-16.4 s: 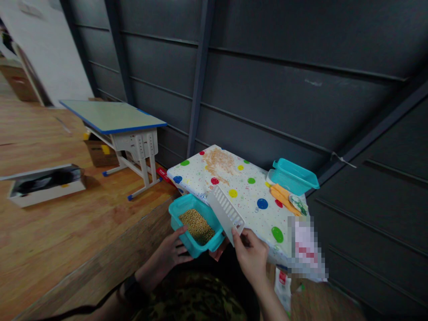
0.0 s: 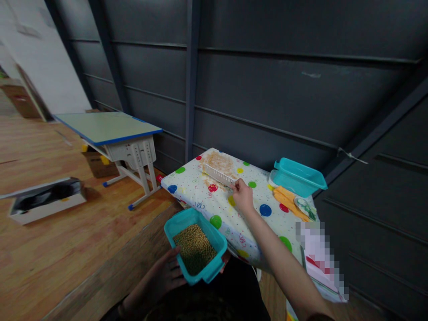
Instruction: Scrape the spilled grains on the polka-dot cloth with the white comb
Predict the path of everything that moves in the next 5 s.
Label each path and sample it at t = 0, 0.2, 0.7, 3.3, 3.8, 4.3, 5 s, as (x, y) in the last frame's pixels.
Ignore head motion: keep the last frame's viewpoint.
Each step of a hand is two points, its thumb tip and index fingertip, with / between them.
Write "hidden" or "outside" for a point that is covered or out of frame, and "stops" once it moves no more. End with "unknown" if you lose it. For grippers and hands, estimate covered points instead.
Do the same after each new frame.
white slotted plastic comb: (219, 177) (218, 178) (218, 178) (215, 181) (232, 179) (236, 200) (235, 209)
right hand: (232, 186)/(234, 188) (231, 186)/(233, 189) (231, 187)/(233, 189) (227, 188)/(231, 191) (245, 189)/(250, 193) (252, 211)/(255, 217) (250, 225)/(252, 233)

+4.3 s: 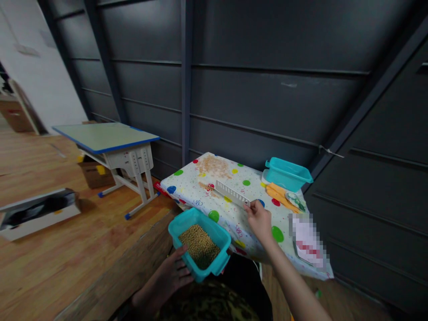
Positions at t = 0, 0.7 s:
right hand: (246, 205)/(250, 210) (245, 216)/(247, 224)

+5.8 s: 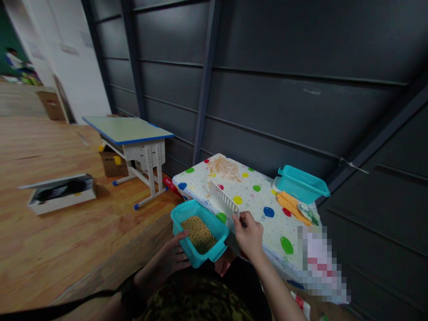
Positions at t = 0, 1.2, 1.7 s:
white slotted plastic comb: (223, 201) (229, 193) (222, 191)
right hand: (235, 214)/(235, 220) (239, 206)/(239, 211) (233, 202)/(233, 207)

